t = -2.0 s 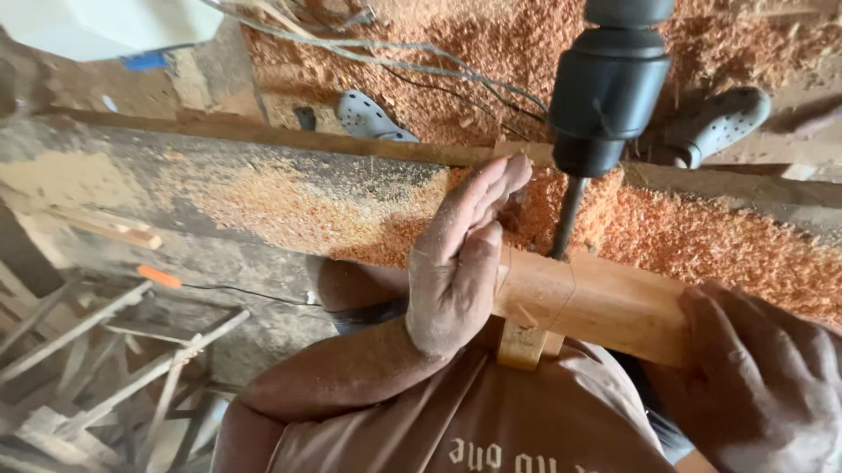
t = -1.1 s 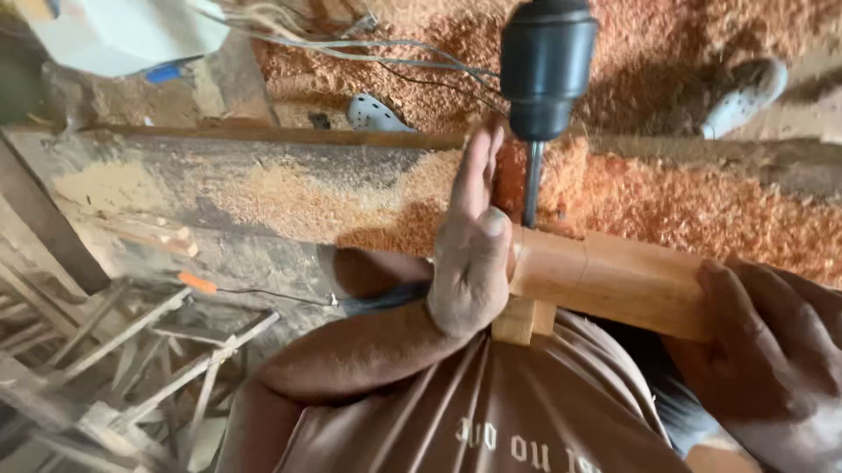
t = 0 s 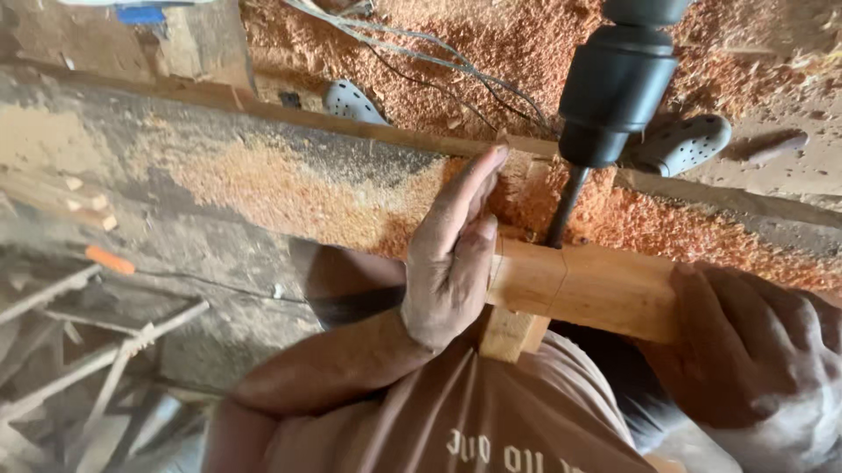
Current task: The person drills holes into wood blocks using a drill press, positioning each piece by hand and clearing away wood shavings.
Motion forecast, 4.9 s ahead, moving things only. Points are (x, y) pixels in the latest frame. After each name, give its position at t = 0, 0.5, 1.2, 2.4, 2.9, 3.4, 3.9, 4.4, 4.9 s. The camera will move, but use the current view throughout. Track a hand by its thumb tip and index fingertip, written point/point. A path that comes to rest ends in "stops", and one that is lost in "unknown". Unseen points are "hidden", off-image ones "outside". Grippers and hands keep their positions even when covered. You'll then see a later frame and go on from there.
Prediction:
long wooden block with mortise slots: (658, 298) (664, 283) (681, 285) outside (699, 325) (532, 310) (522, 299) (511, 295) (499, 290)
left hand: (488, 212)/(487, 151) (488, 224)/(471, 156) (500, 210)/(509, 155) (572, 445)/(584, 374) (526, 370)/(552, 298) (506, 361)/(535, 273) (480, 280)/(510, 249) (488, 295)/(509, 262) (488, 296)/(508, 263)
right hand: (639, 311)/(685, 287) (652, 312)/(693, 285) (665, 308)/(710, 277) outside outside (791, 302)/(800, 267) (776, 329)/(759, 305) (804, 344)/(797, 323) (791, 345)/(814, 327)

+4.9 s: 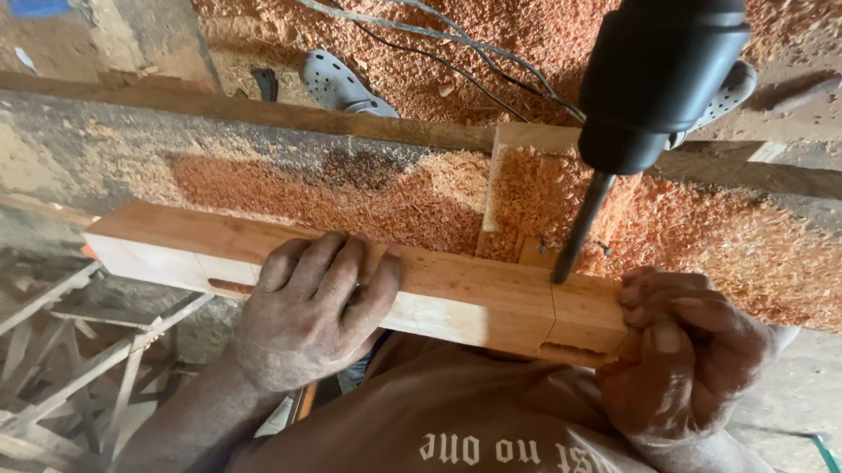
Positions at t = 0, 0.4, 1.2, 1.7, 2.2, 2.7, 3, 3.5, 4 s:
long wooden block with mortise slots: (382, 286) (378, 286) (375, 289) (366, 280) (352, 287) (355, 273) (353, 268) (347, 262) (347, 259)
left hand: (378, 292)/(388, 257) (383, 289)/(393, 251) (383, 283)/(385, 245) (383, 311)/(374, 240) (368, 288)/(372, 252) (369, 280)/(374, 242) (360, 281)/(373, 237) (368, 271)/(374, 233) (362, 274)/(373, 230)
right hand: (677, 326)/(695, 308) (673, 324)/(678, 313) (710, 323)/(711, 289) (637, 335)/(661, 314) (668, 323)/(708, 270) (693, 331)/(717, 244) (687, 325)/(709, 238) (692, 319)/(713, 231) (723, 321)/(759, 233)

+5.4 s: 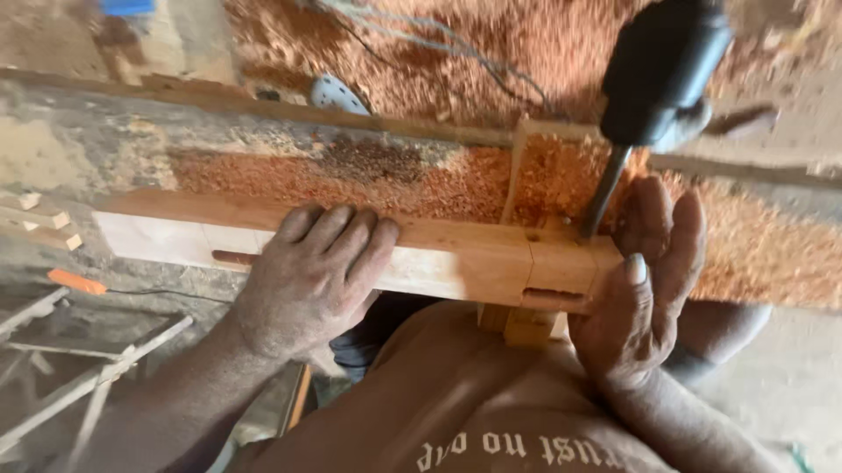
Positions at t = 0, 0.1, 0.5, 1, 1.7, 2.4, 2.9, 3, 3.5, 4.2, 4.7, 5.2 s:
long wooden block with mortise slots: (366, 254) (356, 252) (362, 254) (360, 244) (358, 231) (354, 224) (356, 222) (355, 218) (337, 218) (342, 211) (343, 207) (351, 196)
left hand: (368, 265)/(381, 223) (367, 263)/(378, 225) (372, 268)/(377, 231) (368, 271)/(356, 218) (367, 252)/(360, 205) (365, 248)/(358, 198) (358, 246)/(340, 190) (356, 241)/(338, 187) (359, 250)/(343, 192) (352, 251)/(350, 192) (349, 242)/(349, 188) (357, 234)/(350, 175)
right hand: (643, 271)/(691, 208) (615, 280)/(653, 241) (616, 290)/(693, 236) (626, 297)/(710, 240) (633, 278)/(689, 230) (637, 283)/(694, 229) (619, 268)/(662, 212) (624, 265)/(668, 205) (610, 252)/(665, 192) (617, 272)/(660, 218) (627, 265)/(678, 216) (645, 247)/(699, 201)

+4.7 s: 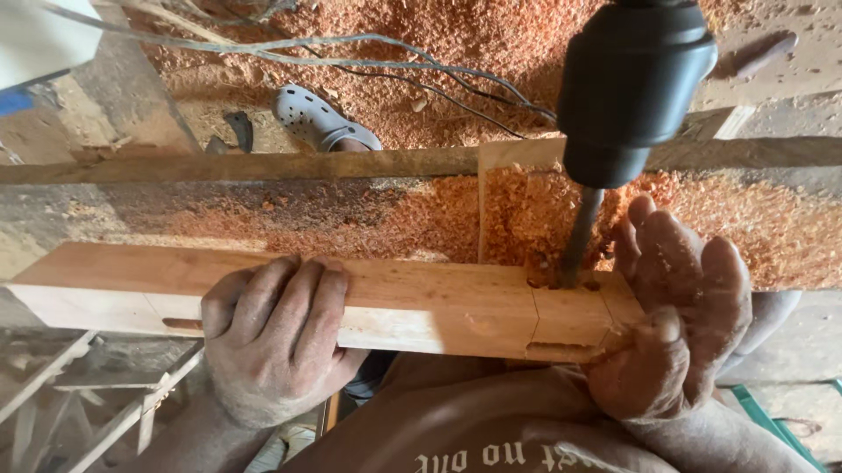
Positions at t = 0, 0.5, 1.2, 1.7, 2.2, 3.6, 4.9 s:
long wooden block with mortise slots: (335, 302) (340, 293) (324, 305) (340, 299) (331, 295) (311, 293) (322, 305)
left hand: (352, 317)/(337, 270) (359, 309)/(335, 258) (360, 318)/(336, 270) (359, 312)/(338, 269) (361, 316)/(342, 267) (357, 307)/(332, 261) (345, 306)/(324, 252)
right hand: (668, 315)/(725, 252) (691, 308)/(754, 245) (641, 306)/(705, 233) (669, 319)/(725, 243) (673, 311)/(734, 237) (671, 289)/(748, 213) (651, 307)/(671, 242)

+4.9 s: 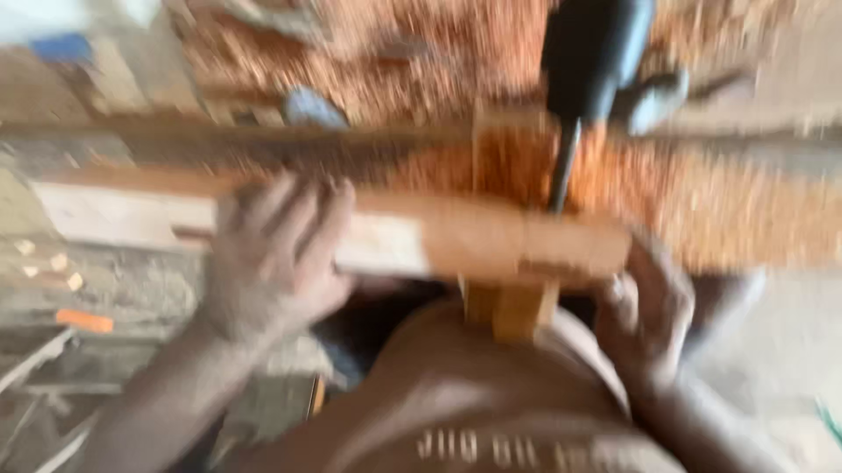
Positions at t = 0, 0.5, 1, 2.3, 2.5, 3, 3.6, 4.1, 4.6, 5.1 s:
long wooden block with mortise slots: (329, 231) (320, 245) (312, 246) (326, 234) (323, 234) (310, 233) (313, 208) (341, 221) (343, 209) (351, 230)
left hand: (345, 258)/(337, 194) (362, 277)/(333, 216) (340, 255)/(328, 209) (346, 255)/(324, 197) (339, 255)/(329, 195) (337, 246)/(331, 195) (307, 235)/(250, 161) (299, 237)/(250, 175) (326, 245)/(280, 170) (331, 268)/(278, 198)
right hand: (620, 256)/(639, 203) (603, 270)/(587, 254) (595, 274)/(610, 235) (576, 283)/(592, 234) (590, 271)/(603, 261) (595, 254)/(602, 254) (604, 261)/(612, 252) (623, 267)/(634, 254) (635, 233)/(624, 238) (627, 244)/(630, 265)

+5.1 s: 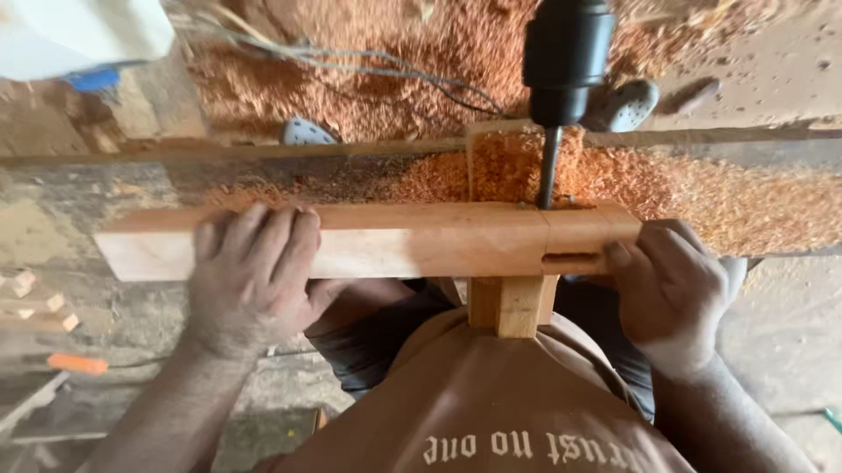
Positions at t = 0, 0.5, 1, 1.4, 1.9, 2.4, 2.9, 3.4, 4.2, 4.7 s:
long wooden block with mortise slots: (371, 240) (344, 198) (300, 144) (684, 104) (669, 201) (610, 215) (591, 252) (586, 283) stops
left hand: (352, 275)/(309, 209) (329, 304)/(288, 284) (435, 436)/outside outside (588, 345)/(619, 288) (614, 304)/(644, 243) (617, 289)/(648, 228) (837, 269)/outside (730, 293)/outside (694, 277)/(833, 247)
right hand: (624, 248)/(629, 267) (608, 323)/(615, 294) outside (712, 391)/(789, 350) (683, 317)/(704, 300) (664, 275)/(650, 271) (626, 305)/(622, 313) (602, 275)/(611, 270) (648, 198)/(664, 211) (662, 186)/(691, 200)

